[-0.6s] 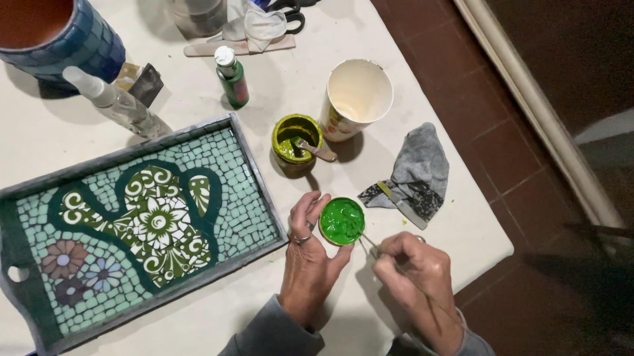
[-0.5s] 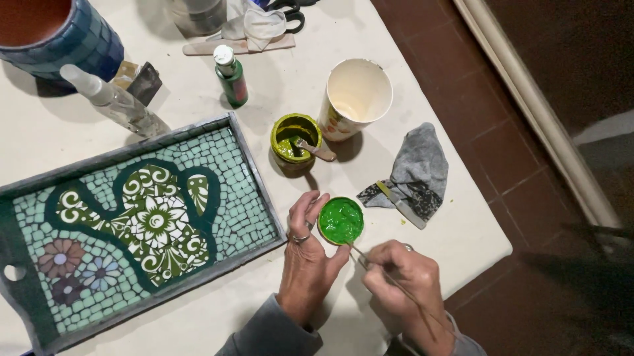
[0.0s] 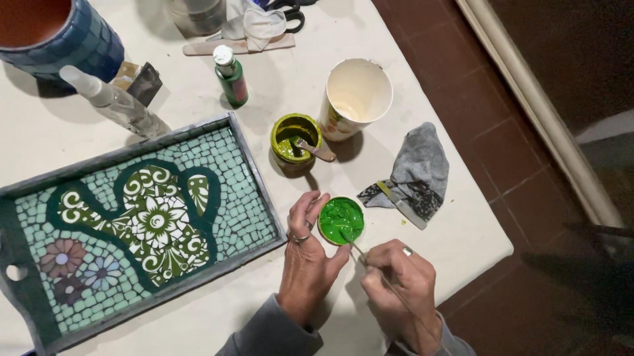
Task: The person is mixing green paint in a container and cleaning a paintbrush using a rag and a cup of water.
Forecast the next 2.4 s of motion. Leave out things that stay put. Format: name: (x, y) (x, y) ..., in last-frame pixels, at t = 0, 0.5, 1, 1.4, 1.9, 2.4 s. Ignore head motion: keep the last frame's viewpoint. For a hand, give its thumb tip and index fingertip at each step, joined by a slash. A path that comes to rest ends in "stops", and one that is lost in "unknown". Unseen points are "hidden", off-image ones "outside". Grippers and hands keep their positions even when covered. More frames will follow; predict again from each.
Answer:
thin paintbrush: (382, 278) (373, 271) (370, 260) (382, 267) (380, 271) (374, 270)
right hand: (372, 273)/(371, 272) (362, 265)/(361, 267) (359, 253)/(357, 257) (371, 259)/(368, 259) (367, 263)/(364, 260) (363, 261)/(361, 263)

